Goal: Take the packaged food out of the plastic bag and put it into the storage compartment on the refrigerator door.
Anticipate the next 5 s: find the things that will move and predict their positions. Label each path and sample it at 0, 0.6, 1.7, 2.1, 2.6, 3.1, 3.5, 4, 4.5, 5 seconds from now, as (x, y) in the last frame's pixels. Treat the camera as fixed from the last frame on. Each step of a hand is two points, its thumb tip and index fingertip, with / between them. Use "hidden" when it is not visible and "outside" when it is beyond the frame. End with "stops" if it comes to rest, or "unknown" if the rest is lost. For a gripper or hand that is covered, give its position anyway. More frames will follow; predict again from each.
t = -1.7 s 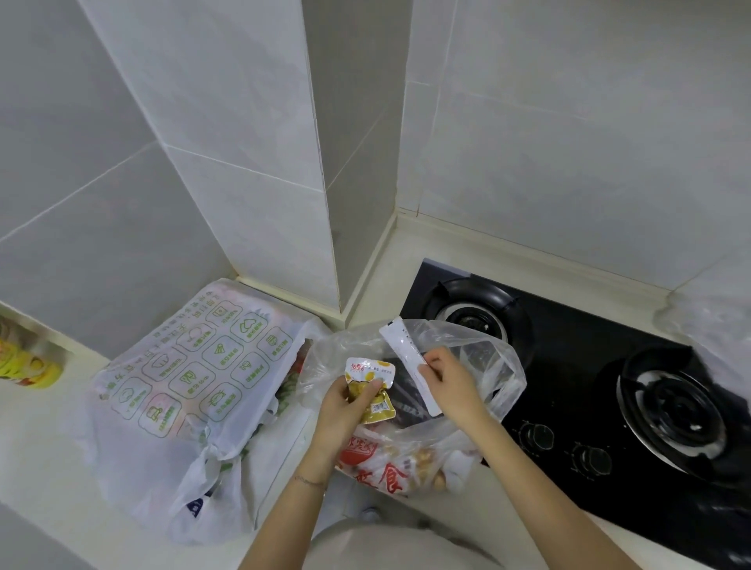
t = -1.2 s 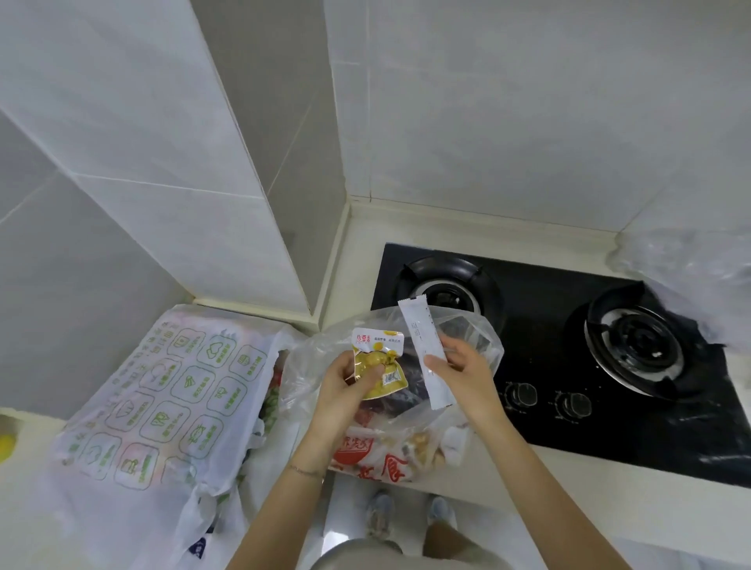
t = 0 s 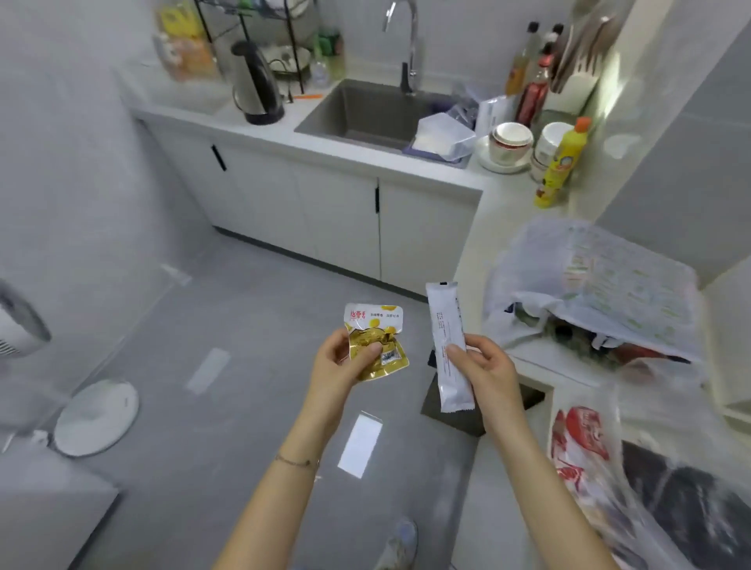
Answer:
yellow and white chestnut snack pouch: (375, 341) outside outside hidden outside outside outside outside outside hidden
long white snack packet: (449, 347) (43, 492) outside outside outside outside outside outside hidden hidden
left hand: (380, 346)/(373, 329) outside unknown
right hand: (448, 348)/(450, 342) (33, 501)/(43, 488) outside unknown

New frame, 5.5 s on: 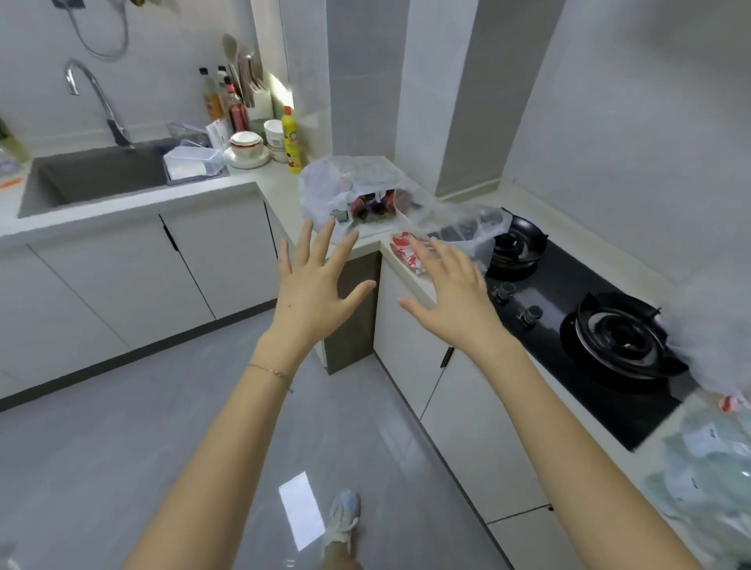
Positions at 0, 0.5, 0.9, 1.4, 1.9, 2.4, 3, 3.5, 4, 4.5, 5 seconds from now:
long white snack packet: hidden hidden hidden hidden hidden hidden hidden hidden (444, 206) (432, 206) (425, 206)
left hand: (370, 276)/(352, 226) (392, 207)/(388, 180) (414, 203)/(412, 184) (427, 211)/(423, 209) (411, 231)/(409, 240) (404, 232)/(405, 244) (407, 234)/(413, 236) (419, 220)/(423, 216) (441, 207)/(443, 205) (431, 209)/(427, 210) (425, 208)/(424, 208)
right hand: (400, 294)/(415, 235) (408, 224)/(425, 190) (428, 217)/(444, 190) (436, 223)/(445, 207) (428, 233)/(431, 230) (413, 245)/(415, 246) (417, 245)/(416, 248) (416, 239)/(417, 242) (445, 207)/(448, 208) (438, 225)/(442, 226) (434, 246)/(432, 246)

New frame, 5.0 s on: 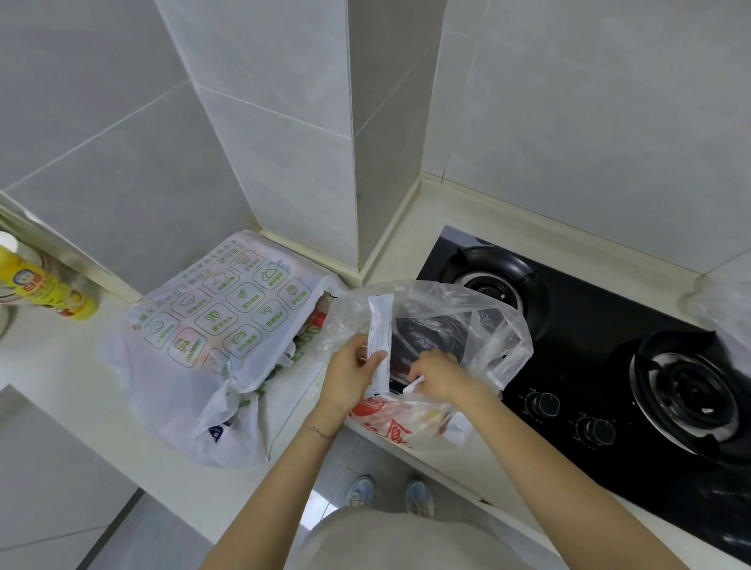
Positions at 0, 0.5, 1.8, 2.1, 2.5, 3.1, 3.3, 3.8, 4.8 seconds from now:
long white snack packet: (379, 344) (390, 334) (231, 492) outside hidden hidden hidden hidden hidden
white pouch with chestnut picture: (414, 384) (428, 345) (296, 432) outside hidden hidden hidden hidden hidden
left hand: (383, 351)/(379, 348) (393, 339)/(393, 333) (251, 490)/(229, 489) outside unknown
right hand: (416, 384)/(408, 376) (442, 335)/(443, 338) (291, 430)/(278, 404) outside unknown

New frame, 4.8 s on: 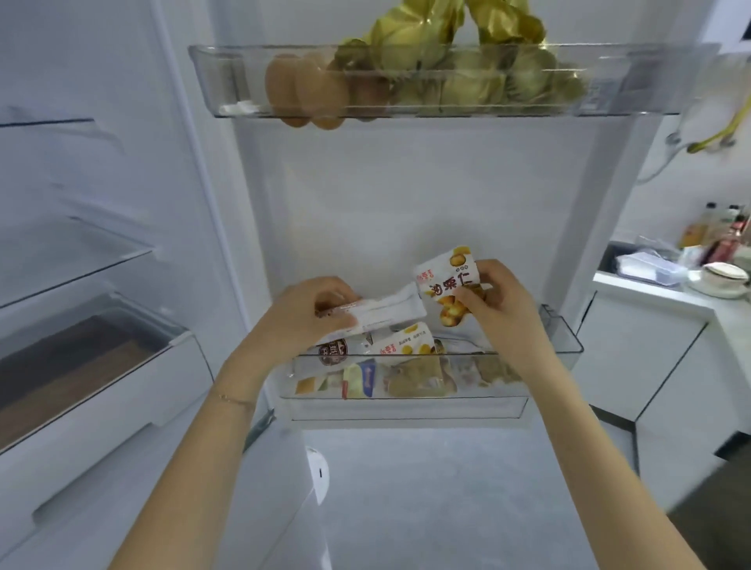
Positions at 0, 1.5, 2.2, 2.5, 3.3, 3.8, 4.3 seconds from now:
long white snack packet: (370, 315) (439, 365) hidden hidden hidden hidden hidden
white pouch with chestnut picture: (451, 286) (483, 354) hidden hidden hidden hidden hidden
left hand: (355, 319)/(357, 307) outside/(747, 341) outside outside outside outside outside
right hand: (459, 287)/(458, 274) outside outside outside outside outside outside

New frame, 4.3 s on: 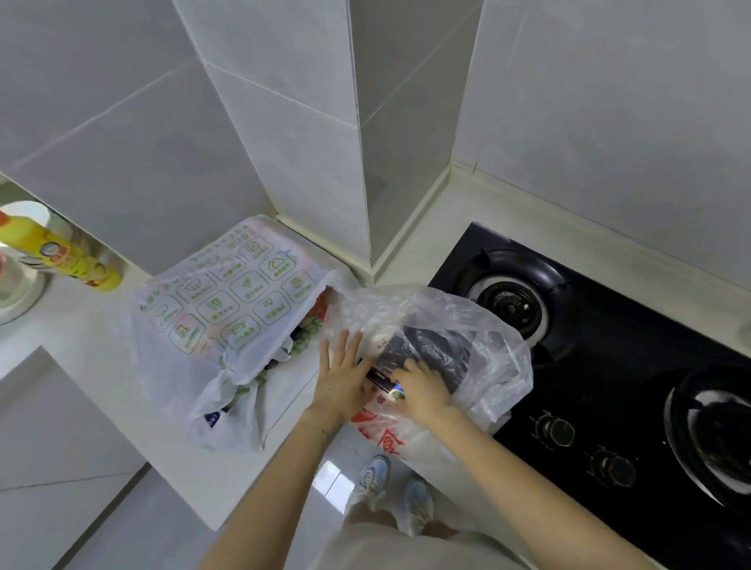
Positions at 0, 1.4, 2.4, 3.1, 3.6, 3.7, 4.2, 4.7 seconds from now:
black stick sachet with orange ends: (380, 381) (430, 350) (436, 406) (472, 420) (496, 423) (497, 420) (492, 392) (472, 372)
small blue and yellow butter pack: (397, 391) (435, 369) (452, 411) (490, 431) (513, 435) (513, 431) (508, 407) (486, 387)
long white packet with round red logo: hidden hidden hidden hidden (484, 405) (484, 403) (470, 372) (444, 345)
left hand: (368, 380)/(376, 349) (409, 360)/(412, 362) (418, 392)/(430, 374) (458, 403)/(460, 398) (475, 426)/(468, 415) (475, 425)/(468, 418) (454, 377)/(452, 374) (447, 350)/(442, 337)
right hand: (391, 399)/(396, 375) (425, 366)/(423, 355) (450, 412)/(456, 405) (485, 422)/(487, 417) (505, 428)/(516, 440) (503, 426)/(515, 438) (495, 399)/(500, 408) (478, 379)/(485, 384)

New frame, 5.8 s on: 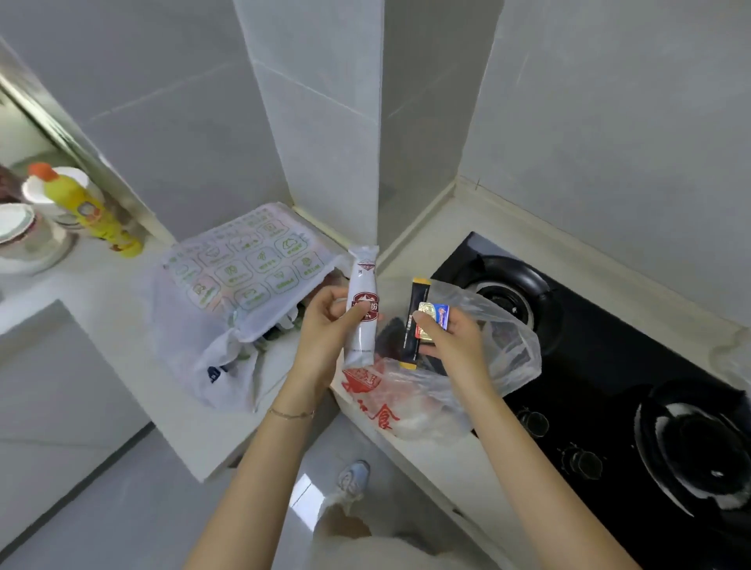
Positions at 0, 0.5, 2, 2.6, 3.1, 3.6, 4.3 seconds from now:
black stick sachet with orange ends: (414, 323) (309, 479) hidden hidden hidden hidden hidden
small blue and yellow butter pack: (432, 321) (321, 471) hidden hidden hidden hidden hidden
long white packet with round red logo: (363, 307) (242, 561) hidden hidden hidden hidden hidden
left hand: (366, 305)/(359, 299) (245, 546)/(229, 557) unknown
right hand: (415, 315)/(417, 315) (301, 482)/(302, 482) unknown

